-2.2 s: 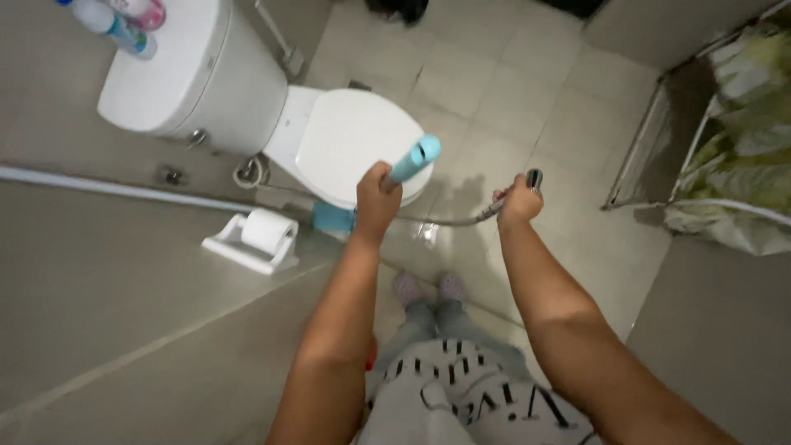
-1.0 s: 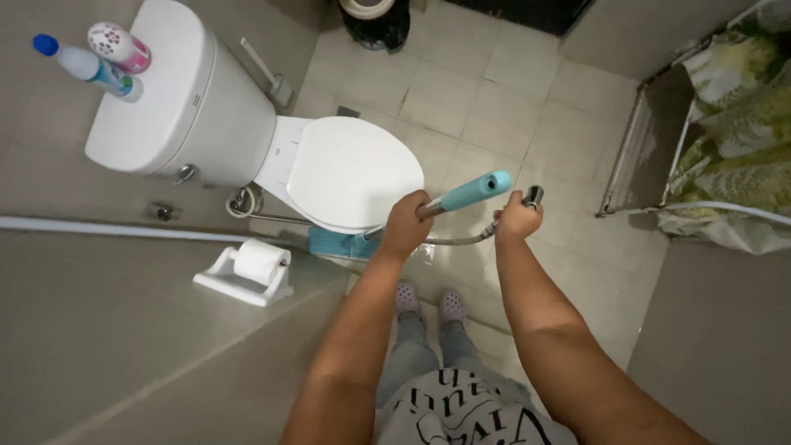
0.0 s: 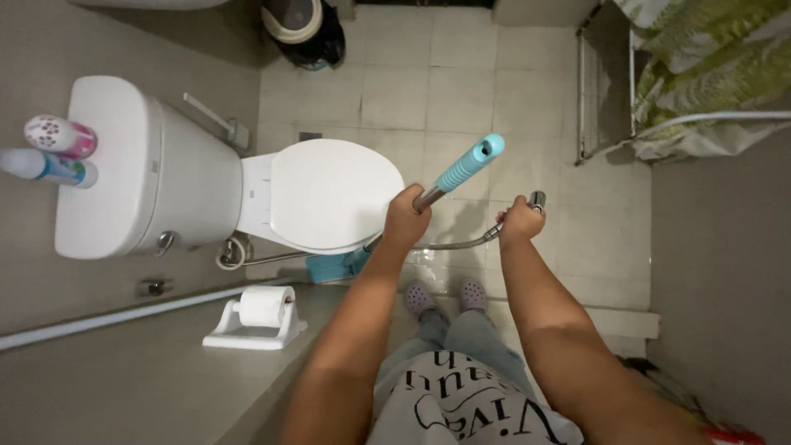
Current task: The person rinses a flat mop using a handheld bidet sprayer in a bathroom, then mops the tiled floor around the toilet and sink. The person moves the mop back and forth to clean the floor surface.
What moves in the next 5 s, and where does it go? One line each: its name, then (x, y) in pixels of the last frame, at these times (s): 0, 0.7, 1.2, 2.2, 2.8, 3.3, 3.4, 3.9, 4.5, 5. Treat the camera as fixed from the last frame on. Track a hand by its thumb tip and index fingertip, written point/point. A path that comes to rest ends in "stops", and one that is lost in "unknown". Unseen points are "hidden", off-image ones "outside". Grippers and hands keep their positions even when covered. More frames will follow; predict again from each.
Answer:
turquoise flat mop with metal pole: (425, 200) (440, 203) (461, 211) (462, 211) (461, 211) (428, 200) (424, 201) (358, 207) (346, 234) (352, 242)
chrome bidet sprayer with hose: (534, 204) (543, 231) (557, 257) (559, 261) (546, 274) (503, 214) (496, 211) (450, 190) (454, 161) (461, 156)
left hand: (423, 204)/(421, 202) (438, 205)/(438, 204) (456, 213)/(454, 211) (459, 218)/(460, 213) (458, 218)/(459, 215) (428, 205)/(425, 205) (423, 204)/(421, 204) (369, 207)/(365, 208) (357, 231)/(353, 231) (362, 239)/(359, 241)
right hand: (522, 198)/(523, 205) (530, 224)/(529, 229) (549, 247)/(543, 251) (549, 253)/(544, 255) (538, 266)/(532, 268) (491, 213)/(492, 213) (483, 206)/(482, 211) (439, 192)/(440, 198) (440, 163)/(441, 168) (445, 160)/(446, 165)

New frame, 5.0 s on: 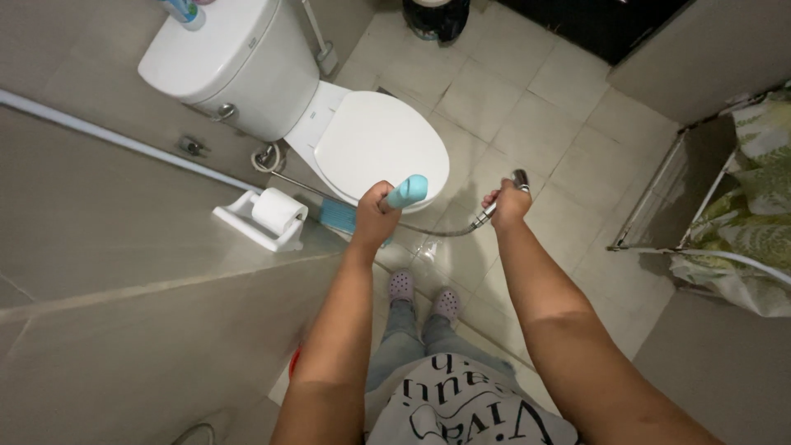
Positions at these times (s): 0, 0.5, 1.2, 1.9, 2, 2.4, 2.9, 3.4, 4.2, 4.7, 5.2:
turquoise flat mop with metal pole: (387, 203) (381, 206) (383, 207) (392, 206) (392, 206) (393, 206) (409, 210) (441, 218) (442, 224) (435, 220) (431, 219)
chrome bidet sprayer with hose: (519, 183) (488, 175) (490, 163) (513, 184) (516, 189) (529, 218) (534, 236) (559, 263) (563, 287) (551, 249) (553, 237)
left hand: (397, 205)/(394, 204) (392, 208)/(389, 206) (391, 208)/(390, 207) (401, 210)/(399, 206) (401, 209)/(400, 205) (402, 208)/(400, 204) (415, 215)/(417, 209) (444, 216)/(442, 215) (445, 224)/(444, 220) (437, 219)/(437, 218) (436, 218)/(436, 216)
right hand: (503, 179)/(501, 183) (474, 176)/(473, 182) (476, 164)/(475, 170) (498, 184)/(498, 188) (502, 188)/(501, 192) (515, 218)/(514, 218) (521, 232)/(521, 235) (544, 253)/(544, 256) (554, 276)/(551, 279) (539, 242)/(536, 247) (538, 228)/(536, 232)

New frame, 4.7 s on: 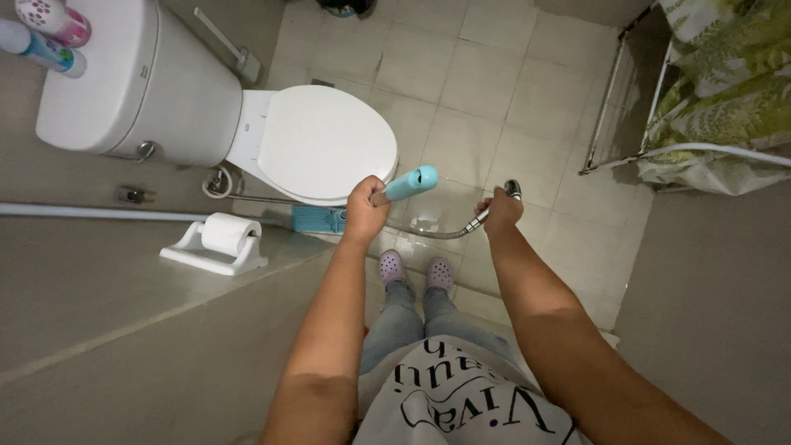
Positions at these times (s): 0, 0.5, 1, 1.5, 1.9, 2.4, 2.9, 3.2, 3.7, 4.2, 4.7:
turquoise flat mop with metal pole: (379, 198) (375, 197) (370, 198) (389, 186) (389, 186) (367, 191) (357, 183) (366, 182) (298, 202) (256, 242) (217, 257)
chrome bidet sprayer with hose: (510, 192) (508, 179) (482, 152) (501, 149) (503, 176) (460, 186) (455, 178) (510, 192) (428, 204) (333, 211) (258, 201)
left hand: (382, 196)/(381, 195) (380, 195)/(379, 193) (375, 198)/(374, 193) (394, 187)/(389, 187) (393, 188)/(389, 184) (371, 187)/(368, 188) (362, 179)/(361, 181) (371, 180)/(368, 182) (310, 194)/(306, 193) (266, 229)/(264, 229) (228, 239)/(226, 242)
right hand: (497, 188)/(496, 193) (492, 175)/(491, 180) (468, 152)/(467, 156) (484, 150)/(483, 155) (488, 176)/(490, 178) (446, 190)/(448, 191) (443, 182)/(445, 186) (493, 193)/(494, 194) (416, 213)/(421, 215) (332, 225)/(337, 220) (262, 215)/(270, 206)

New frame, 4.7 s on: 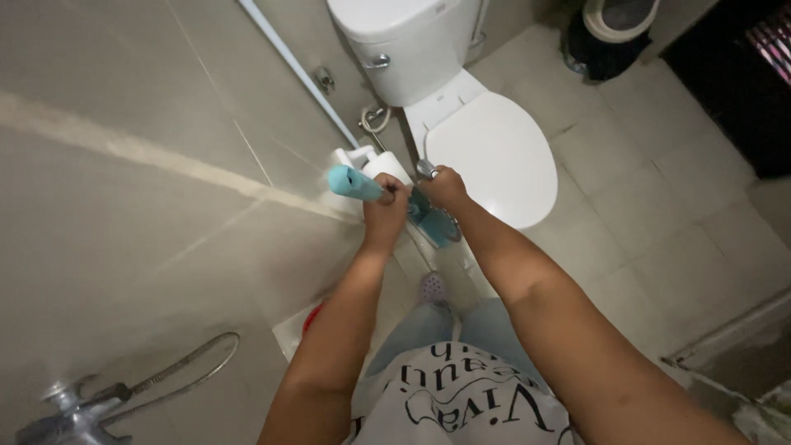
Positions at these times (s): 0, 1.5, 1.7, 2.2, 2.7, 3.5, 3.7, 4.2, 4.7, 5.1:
turquoise flat mop with metal pole: (384, 195) (409, 238) (424, 278) (425, 359) (424, 295) (372, 164) (375, 149) (363, 105) (380, 108) (430, 107)
chrome bidet sprayer with hose: (426, 171) (429, 117) (436, 130) (452, 152) (428, 112) (353, 67) (338, 55) (317, 53) (325, 61) (325, 67)
left hand: (404, 189)/(401, 191) (409, 213)/(413, 229) (422, 251)/(426, 262) (429, 325)/(432, 331) (428, 272)/(430, 277) (386, 162)/(379, 170) (385, 148)/(378, 156) (375, 114)/(366, 119) (394, 116)/(383, 120) (448, 115)/(432, 122)
right hand: (421, 183)/(430, 181) (421, 137)/(427, 129) (427, 150)/(432, 139) (444, 177)/(449, 165) (426, 137)/(427, 116) (359, 81)/(351, 69) (341, 71)/(334, 56) (319, 64)/(314, 46) (327, 71)/(319, 54) (333, 77)/(322, 63)

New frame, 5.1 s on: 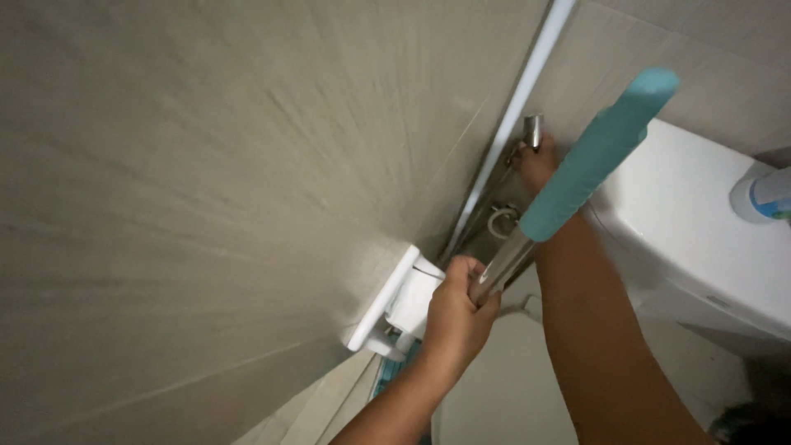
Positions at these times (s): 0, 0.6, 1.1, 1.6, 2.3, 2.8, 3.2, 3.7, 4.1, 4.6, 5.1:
turquoise flat mop with metal pole: (501, 266) (485, 277) (482, 224) (457, 319) (439, 370) outside outside outside outside outside outside
chrome bidet sprayer with hose: (533, 132) (495, 126) (524, 131) (524, 131) hidden hidden hidden hidden hidden hidden hidden
left hand: (497, 291)/(484, 273) (488, 309)/(470, 293) (476, 249)/(468, 233) (457, 314)/(444, 299) (436, 375)/(421, 365) outside outside outside outside outside outside
right hand: (523, 144)/(535, 128) (483, 149)/(509, 136) (509, 210)/(513, 196) (487, 275)/(501, 285) (553, 324)/(558, 338) outside outside outside outside outside outside

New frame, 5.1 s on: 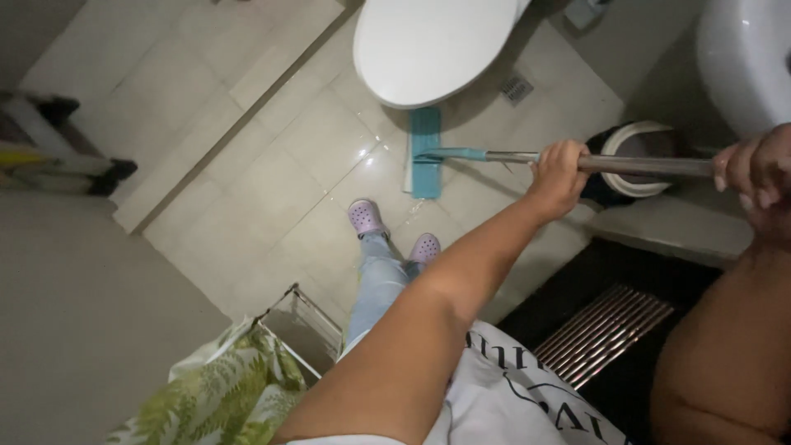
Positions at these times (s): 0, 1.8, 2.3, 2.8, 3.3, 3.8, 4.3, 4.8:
turquoise flat mop with metal pole: (593, 163) (642, 206) (591, 199) (496, 190) (461, 157) (511, 164) (598, 161) (694, 144)
left hand: (584, 173)/(584, 152) (620, 211)/(626, 183) (579, 209)/(582, 190) (481, 204)/(479, 191) (463, 161)/(459, 147) (495, 161)/(487, 151) (583, 158)/(557, 138) (672, 145)/(640, 121)
right hand: (776, 155)/(776, 192) outside unknown

